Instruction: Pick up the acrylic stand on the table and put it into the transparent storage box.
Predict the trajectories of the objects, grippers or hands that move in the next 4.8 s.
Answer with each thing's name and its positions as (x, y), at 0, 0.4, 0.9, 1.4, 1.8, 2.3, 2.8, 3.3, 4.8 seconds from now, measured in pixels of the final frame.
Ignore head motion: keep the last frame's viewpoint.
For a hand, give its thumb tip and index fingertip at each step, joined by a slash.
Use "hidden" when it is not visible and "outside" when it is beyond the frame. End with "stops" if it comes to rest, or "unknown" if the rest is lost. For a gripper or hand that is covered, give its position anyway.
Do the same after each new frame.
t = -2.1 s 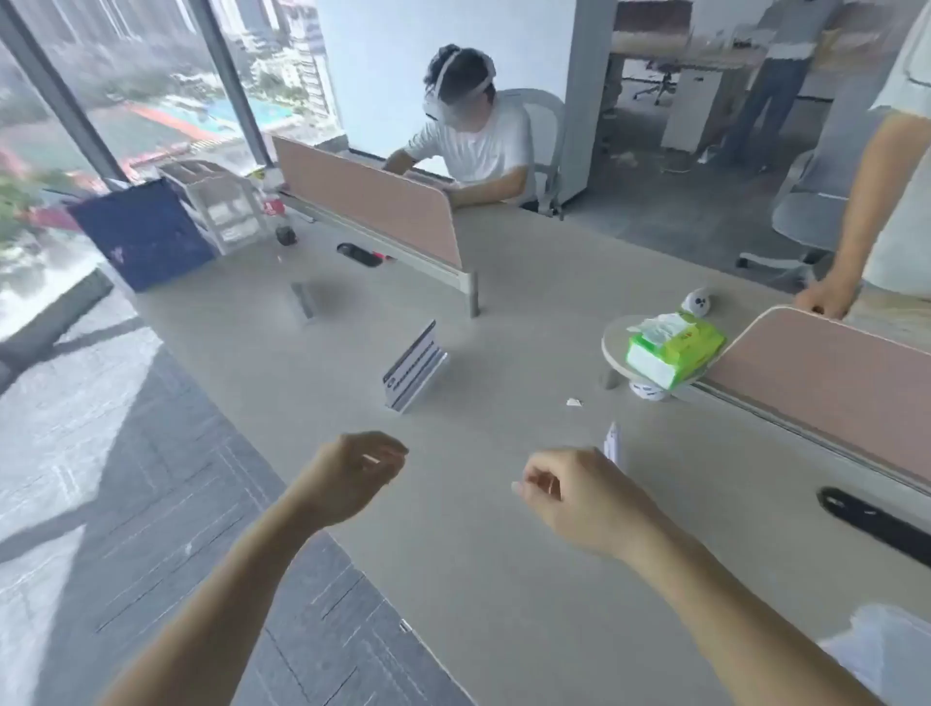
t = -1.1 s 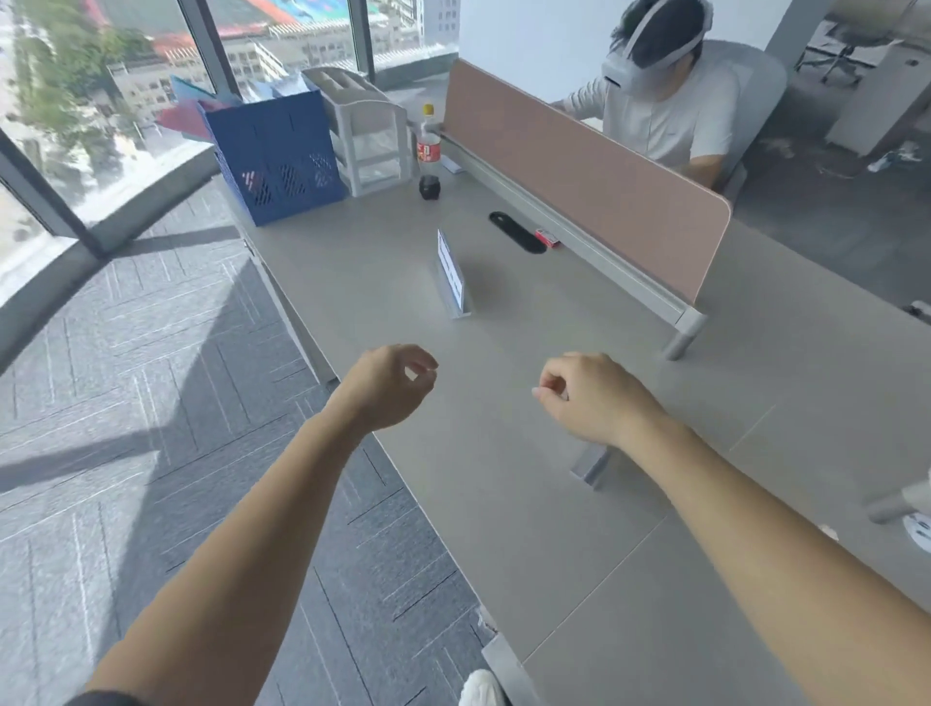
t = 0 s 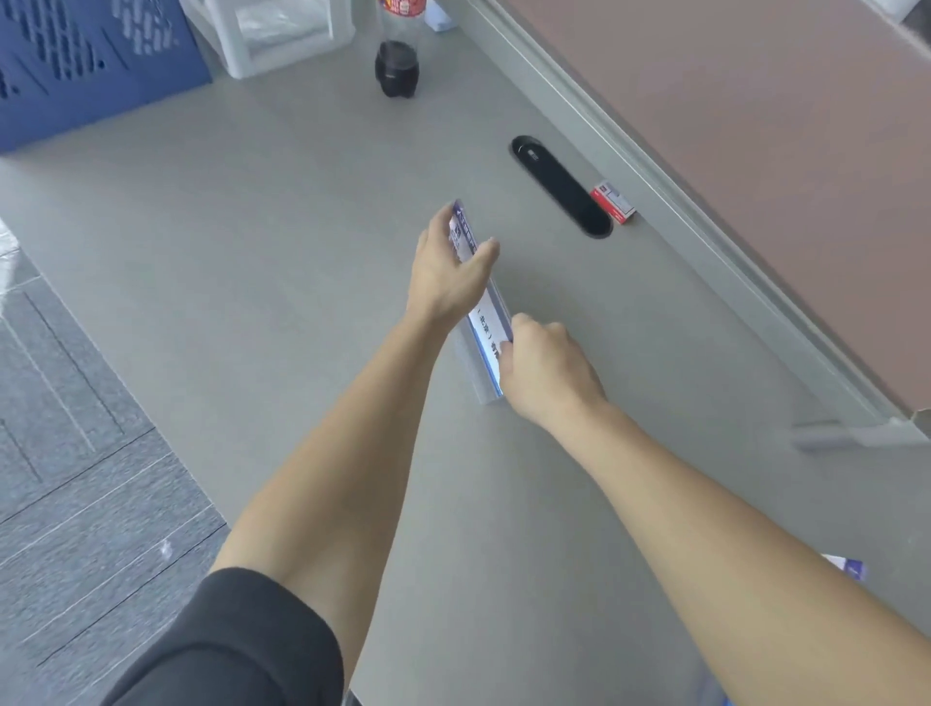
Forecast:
acrylic name stand with blue-white card: (480, 306) (652, 400) outside hidden hidden hidden outside outside outside
left hand: (490, 242)/(452, 207) (730, 318)/(640, 261) unknown
right hand: (521, 344)/(523, 352) (752, 479)/(803, 526) unknown

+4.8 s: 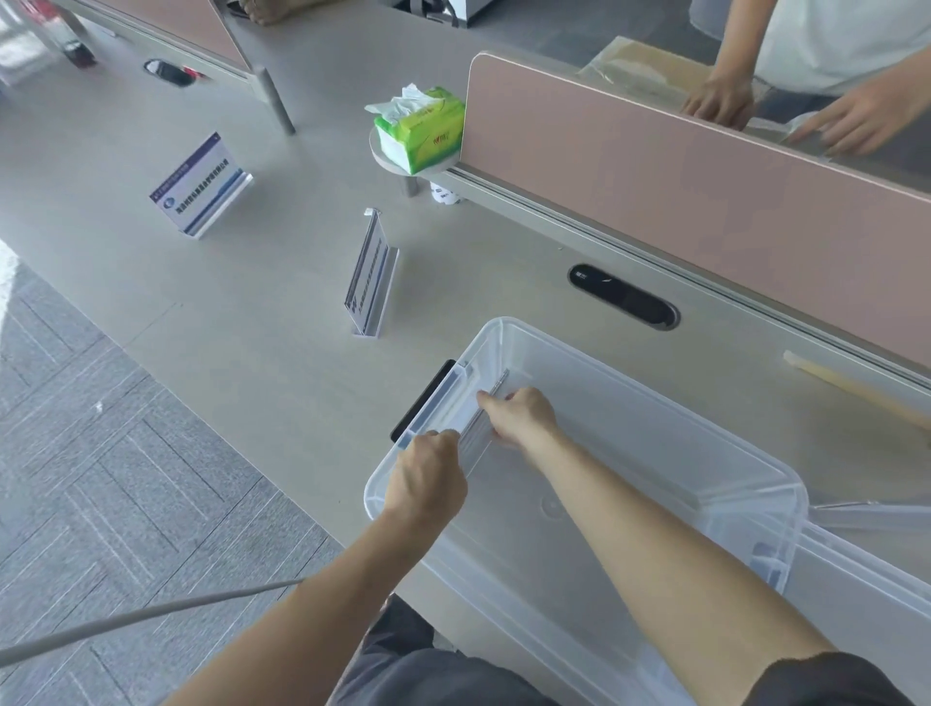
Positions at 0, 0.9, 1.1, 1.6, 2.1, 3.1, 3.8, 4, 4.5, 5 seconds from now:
acrylic name stand with blue-white card: (468, 422) hidden hidden hidden hidden (456, 443) stops
acrylic name stand with blue-white card: (201, 186) (201, 186) (201, 186) (201, 186) (201, 184) (260, 162) (454, 384) (515, 441) (546, 454) (531, 458)
left hand: (435, 459)/(449, 445) (32, 343)/(53, 342) outside (5, 217)/(20, 220) (165, 187)/(166, 181) (157, 90)/(208, 117) (436, 276)/(465, 308) (523, 349)/(537, 359) (599, 386)/(571, 392) (565, 424)/(584, 394)
right hand: (478, 393)/(499, 413) (122, 335)/(142, 339) (54, 302)/(79, 306) (91, 184)/(108, 188) (157, 164)/(170, 148) (238, 153)/(230, 156) (410, 402)/(380, 432) (482, 467)/(468, 494) (551, 462)/(538, 493) (526, 468)/(516, 482)

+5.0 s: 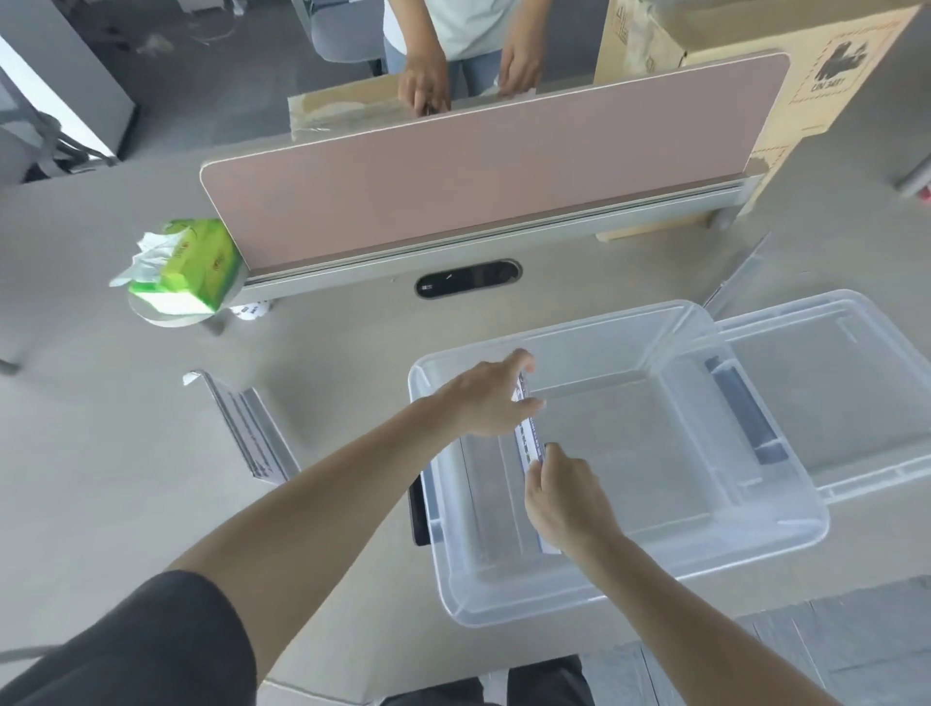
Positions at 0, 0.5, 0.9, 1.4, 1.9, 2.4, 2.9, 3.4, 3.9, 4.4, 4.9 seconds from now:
acrylic name stand with blue-white card: (531, 448) (516, 460) (507, 461) (502, 468) (496, 466) (497, 469) (503, 490) stops
acrylic name stand with blue-white card: (250, 429) (250, 429) (250, 429) (250, 429) (250, 429) (250, 429) (250, 429) (244, 427) (254, 425) (258, 332) (570, 420)
left hand: (539, 399)/(527, 366) (515, 397)/(499, 399) (499, 388)/(493, 401) (490, 389)/(464, 398) (495, 385)/(473, 405) (496, 381)/(476, 402) (271, 417)/(270, 400) (196, 395)/(169, 402) (212, 409)/(219, 425) (216, 317)/(230, 329) (635, 423)/(555, 299)
right hand: (542, 458)/(546, 475) (526, 475)/(530, 487) (522, 457)/(525, 482) (509, 454)/(509, 480) (510, 452)/(508, 481) (509, 452)/(510, 483) (323, 442)/(328, 451) (214, 465)/(256, 434) (244, 447)/(255, 431) (242, 388)/(268, 391) (579, 500)/(617, 547)

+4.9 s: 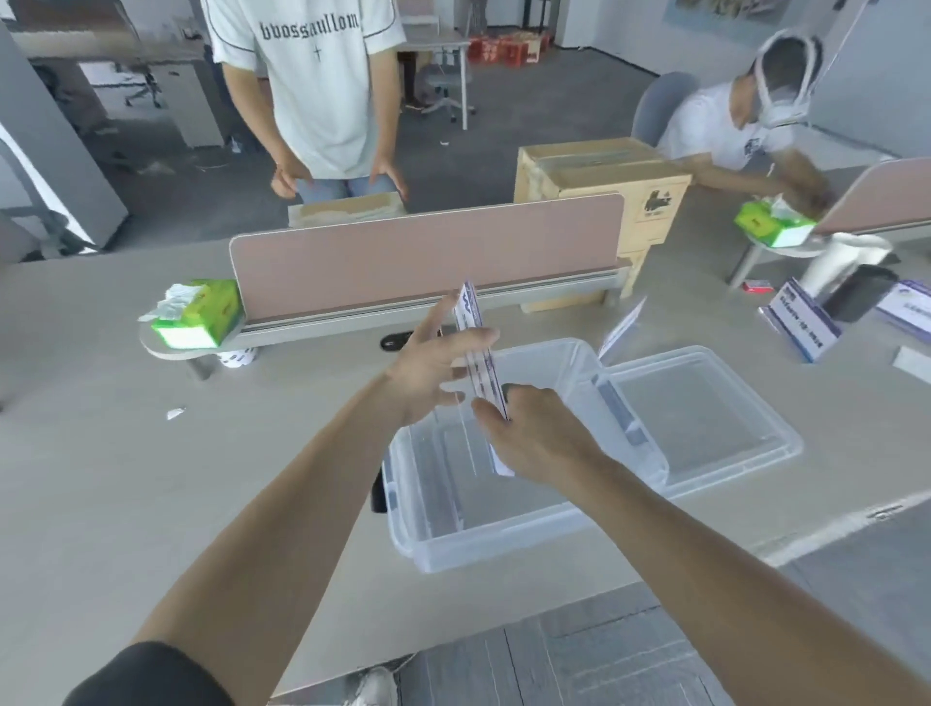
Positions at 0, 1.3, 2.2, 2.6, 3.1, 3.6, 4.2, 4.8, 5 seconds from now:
acrylic name stand with blue-white card: (483, 376) (496, 420) (482, 449) (483, 456) (479, 460) stops
left hand: (502, 337)/(468, 296) (507, 386)/(483, 363) (478, 402)/(468, 416) (479, 402)/(471, 413) (466, 391)/(466, 412) (461, 386)/(459, 412) (465, 393)/(451, 409) (453, 432)/(462, 414) (431, 419)/(433, 424)
right hand: (481, 397)/(505, 429) (496, 425)/(489, 421) (497, 471)/(498, 462) (483, 489)/(491, 454) (478, 473)/(480, 462) (474, 475)/(476, 460) (472, 475)/(477, 458) (473, 475)/(480, 480) (476, 472)/(482, 477)

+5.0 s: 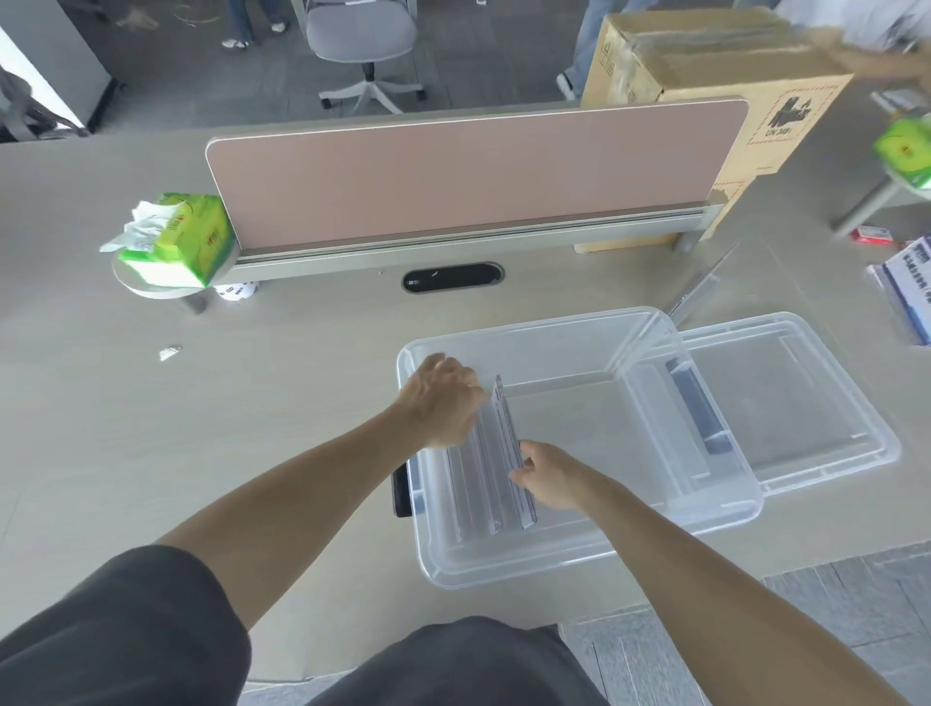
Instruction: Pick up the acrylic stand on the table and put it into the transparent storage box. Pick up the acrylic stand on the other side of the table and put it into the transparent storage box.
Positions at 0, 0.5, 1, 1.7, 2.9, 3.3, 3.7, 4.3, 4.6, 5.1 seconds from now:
acrylic name stand with blue-white card: (698, 290) (698, 290) (698, 290) (698, 290) (716, 279) (756, 250) (797, 395) (640, 415) (590, 429) (547, 425)
left hand: (464, 405)/(465, 407) (450, 398)/(469, 389) (630, 422)/(638, 405) (779, 358)/(775, 358) (688, 289)/(676, 292) (734, 270)/(717, 274) (773, 459)/(739, 468) (627, 481)/(619, 482) (595, 490)/(572, 459) (565, 495)/(549, 479)
right hand: (514, 469)/(519, 471) (514, 458)/(535, 455) (774, 472)/(761, 463) outside (753, 248)/(744, 249) (780, 214)/(768, 214) (836, 305)/(803, 310) (629, 325)/(626, 345) (583, 374)/(581, 386) (537, 371)/(536, 386)

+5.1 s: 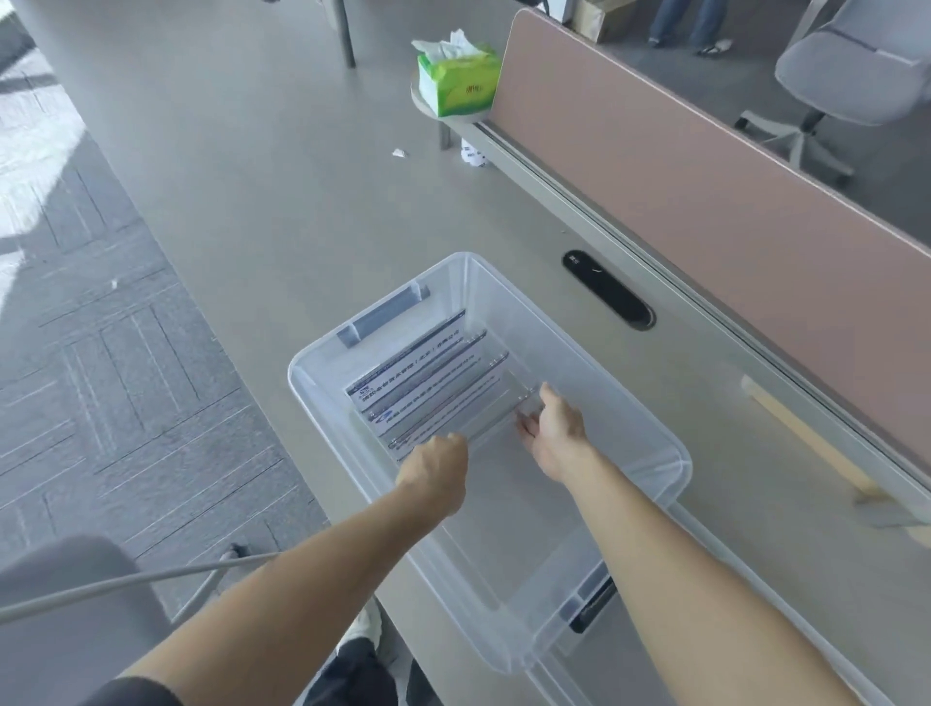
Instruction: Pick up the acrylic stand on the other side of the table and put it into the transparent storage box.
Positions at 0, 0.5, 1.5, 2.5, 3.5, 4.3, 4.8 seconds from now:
acrylic name stand with blue-white card: (492, 422) (489, 414) (486, 420) (489, 419) (453, 452) hidden hidden
left hand: (436, 472)/(446, 454) (432, 461)/(438, 441) (430, 460)/(440, 440) (429, 460)/(440, 441) (701, 656)/(705, 624) outside outside
right hand: (541, 387)/(527, 394) (535, 399)/(521, 412) (516, 373)/(520, 403) (528, 372)/(530, 399) outside outside outside

